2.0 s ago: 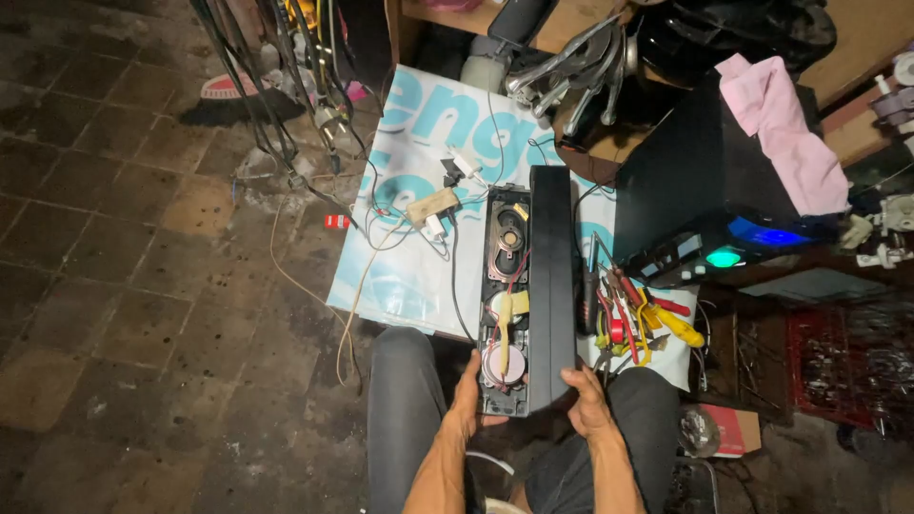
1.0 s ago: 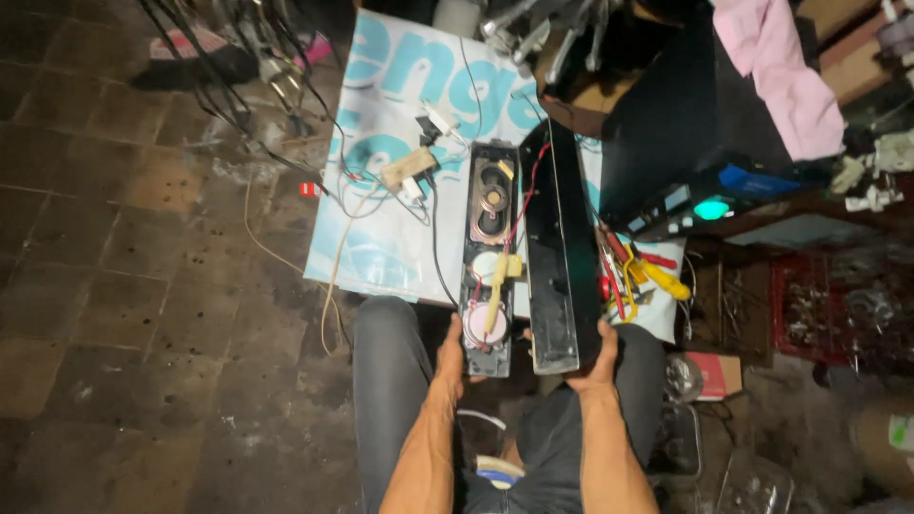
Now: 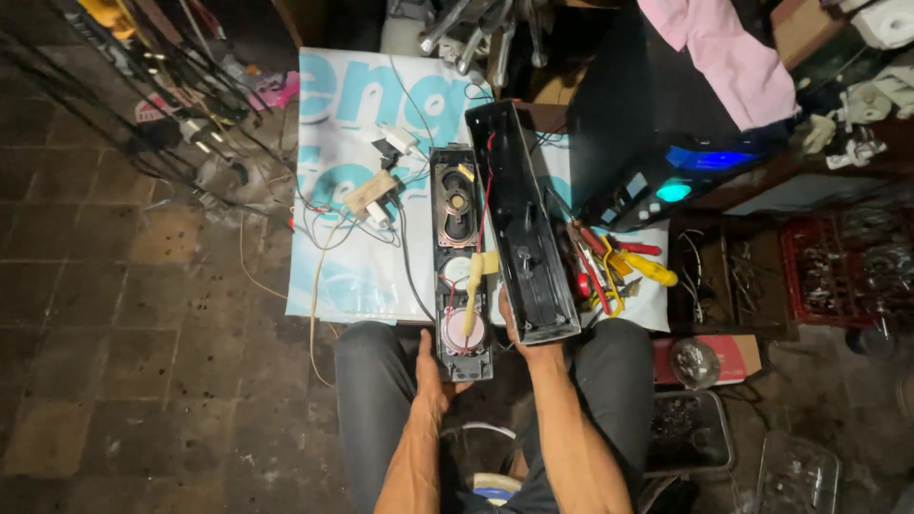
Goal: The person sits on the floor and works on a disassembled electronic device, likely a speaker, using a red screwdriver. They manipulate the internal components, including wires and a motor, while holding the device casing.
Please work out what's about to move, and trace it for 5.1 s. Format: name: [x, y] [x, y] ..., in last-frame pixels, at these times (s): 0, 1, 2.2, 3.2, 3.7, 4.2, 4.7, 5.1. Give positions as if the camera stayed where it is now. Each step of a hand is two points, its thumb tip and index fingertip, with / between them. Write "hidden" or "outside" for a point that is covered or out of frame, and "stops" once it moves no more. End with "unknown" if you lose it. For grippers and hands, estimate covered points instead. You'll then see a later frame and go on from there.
speaker front panel with drivers: [460, 263] [454, 259] [454, 259] [454, 259] [454, 259] [462, 266] [462, 271] [435, 259]
black speaker back casing: [521, 223] [515, 225] [486, 216] [510, 230] [554, 218] [546, 224] [543, 229] [519, 227]
left hand: [426, 325]/[447, 342] [457, 346]/[433, 333] [484, 334]/[478, 317] [538, 367]/[532, 345] [436, 352]/[426, 345] [420, 352]/[458, 355] [435, 346]/[472, 349] [391, 314]/[447, 330]
right hand: [574, 279]/[536, 271] [591, 321]/[572, 319] [540, 246]/[542, 237] [555, 274]/[542, 281] [601, 255]/[586, 258] [597, 269]/[568, 274] [581, 275]/[546, 284] [545, 275]/[513, 283]

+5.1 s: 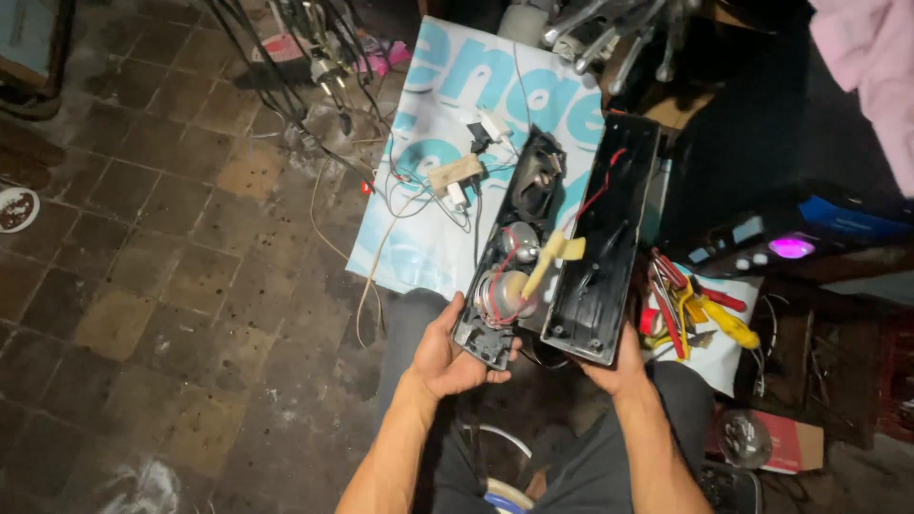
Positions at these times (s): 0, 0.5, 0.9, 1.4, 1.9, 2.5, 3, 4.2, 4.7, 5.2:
speaker front panel with drivers: [514, 248] [503, 226] [491, 207] [488, 196] [505, 199] [517, 211] [520, 212] [505, 215] [519, 223] [514, 220]
black speaker back casing: [604, 240] [588, 232] [587, 225] stops
red screwdriver: [718, 297] [718, 297] [718, 297] [718, 297] [718, 297] [718, 297] [708, 294] [740, 306] [556, 310] [528, 303]
left hand: [457, 292]/[508, 322] [476, 295]/[491, 308] [472, 292]/[492, 297] [467, 285]/[492, 288] [470, 291]/[498, 289] [451, 281]/[497, 298] [445, 277]/[494, 292] [439, 276]/[497, 292] [435, 274]/[491, 294] [431, 275]/[487, 292]
right hand: [623, 294]/[584, 295] [590, 299]/[561, 307] [581, 298]/[567, 315] [596, 314]/[602, 313] [479, 292]/[474, 293] [732, 308]/[729, 291] [733, 299]/[720, 288] [749, 320]/[762, 321] [580, 331]/[572, 307] [552, 318]/[534, 299]

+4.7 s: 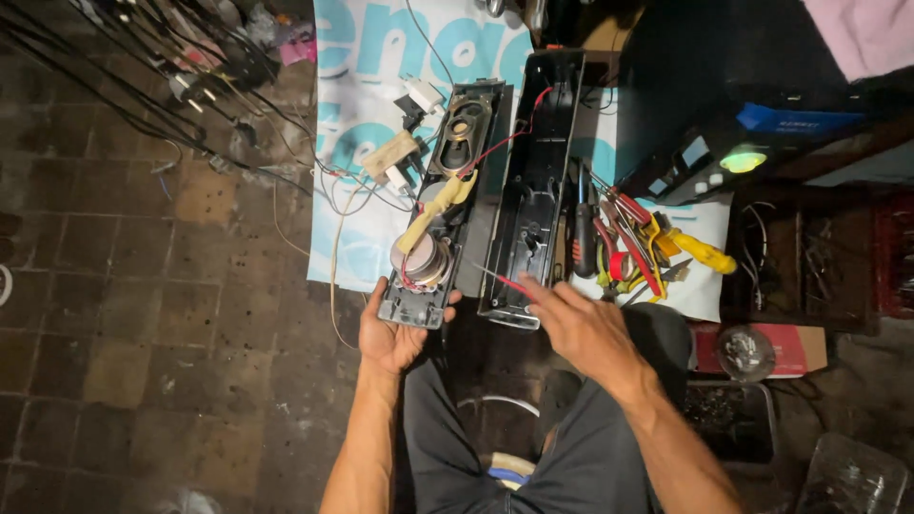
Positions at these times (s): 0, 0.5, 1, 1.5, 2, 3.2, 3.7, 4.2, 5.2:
speaker front panel with drivers: [446, 207] [442, 205] [437, 207] [431, 210] [427, 211] [431, 204] [432, 204] [429, 205] [416, 212]
red screwdriver: [513, 286] [482, 284] [462, 285] [453, 282] [452, 283] [447, 276] [447, 274] [449, 274] [476, 287]
left hand: [381, 275]/[443, 283] [377, 277]/[438, 282] [376, 275]/[433, 279] [372, 276]/[429, 277] [372, 276]/[426, 279] [371, 276]/[431, 277] [370, 276]/[429, 277] [367, 275]/[426, 274] [362, 268]/[419, 266]
right hand: [532, 308]/[520, 283] [501, 300]/[481, 282] [473, 302]/[462, 285] [465, 300]/[452, 282] [460, 304]/[453, 288] [461, 286]/[449, 283] [463, 281]/[451, 287] [464, 277]/[453, 277] [495, 295]/[477, 285]

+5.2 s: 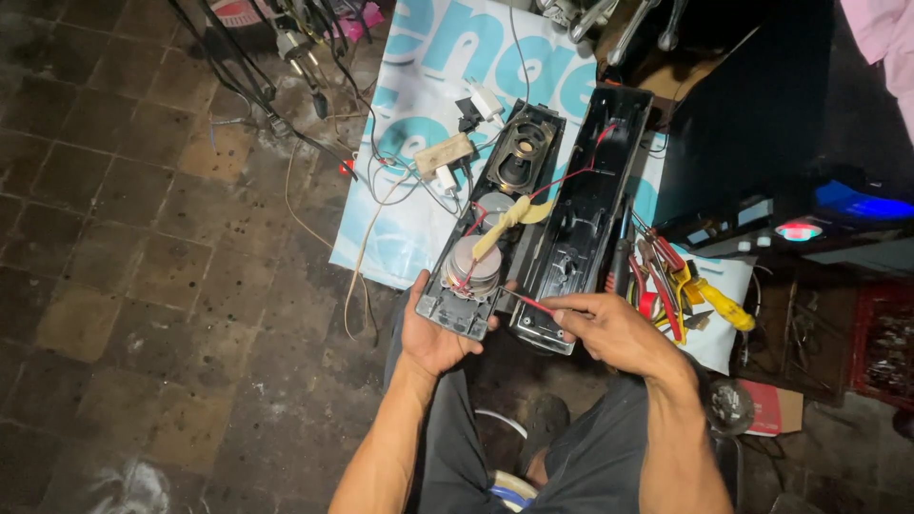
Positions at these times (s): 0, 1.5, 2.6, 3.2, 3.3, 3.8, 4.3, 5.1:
speaker front panel with drivers: [491, 220] [519, 197] [531, 201] [521, 197] stops
red screwdriver: [538, 306] [507, 372] [491, 347] [492, 342] [495, 342] [495, 340] [492, 352] [501, 358]
left hand: [423, 266]/[485, 274] [493, 318]/[513, 288] [496, 334]/[508, 285] [498, 328]/[505, 281] [500, 326]/[503, 280] [501, 323]/[503, 277] [497, 331]/[504, 279] [494, 330]/[517, 296]
right hand: [563, 318]/[541, 304] [506, 354]/[503, 351] [488, 323]/[499, 300] [484, 313]/[504, 298] [489, 314]/[499, 297] [489, 313]/[500, 297] [488, 326]/[497, 303] [491, 331]/[497, 310]

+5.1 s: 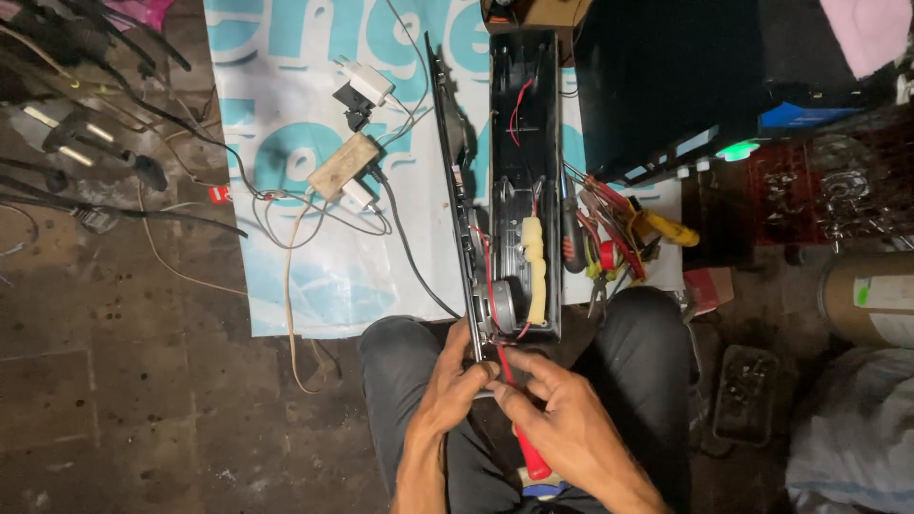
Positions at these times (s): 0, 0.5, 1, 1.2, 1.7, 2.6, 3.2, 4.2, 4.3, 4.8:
speaker front panel with drivers: [461, 204] [462, 203] [454, 204] [453, 204] [456, 206] [458, 223] [457, 218] [446, 222] stops
red screwdriver: [518, 414] [519, 378] [533, 367] [528, 367] [534, 363] [565, 339] [561, 336] [548, 351] [548, 350] [544, 344]
left hand: [488, 367]/[497, 316] [499, 362]/[482, 302] [488, 367]/[469, 298] [490, 366]/[469, 299] [493, 367]/[468, 301] [476, 363]/[484, 324] [466, 360]/[478, 321] [437, 353]/[470, 315] stops
right hand: [498, 389]/[490, 352] [500, 354]/[493, 333] [508, 347]/[502, 327] [502, 348]/[494, 333] [505, 345]/[499, 327] [524, 327]/[526, 312] [519, 329]/[522, 312] [507, 345]/[512, 333] [508, 347]/[512, 334] [507, 325]/[509, 316]

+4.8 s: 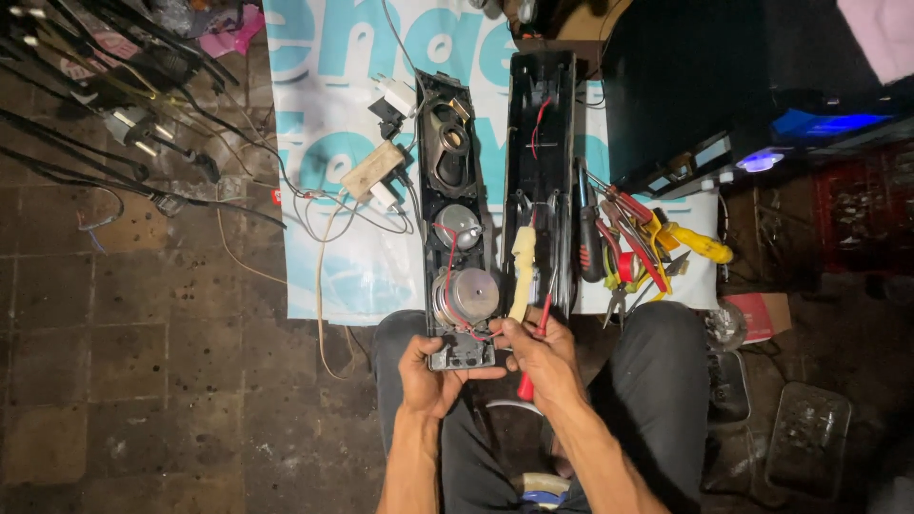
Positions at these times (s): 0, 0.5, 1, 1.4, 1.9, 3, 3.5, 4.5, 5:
red screwdriver: [537, 343] [539, 342] [537, 341] [538, 342] [478, 329] [488, 327] [501, 320] [530, 323] [526, 337]
left hand: [436, 343]/[473, 315] [437, 341]/[475, 314] [439, 329]/[477, 315] [443, 325]/[475, 314] [433, 321]/[467, 312] [431, 317]/[472, 307] stops
right hand: [501, 321]/[506, 314] [494, 330]/[511, 316] [491, 332]/[505, 319] [493, 333]/[508, 317] [455, 337]/[477, 275] [462, 330]/[482, 279] [460, 322]/[496, 275] [483, 326]/[499, 293] [487, 345]/[492, 337]

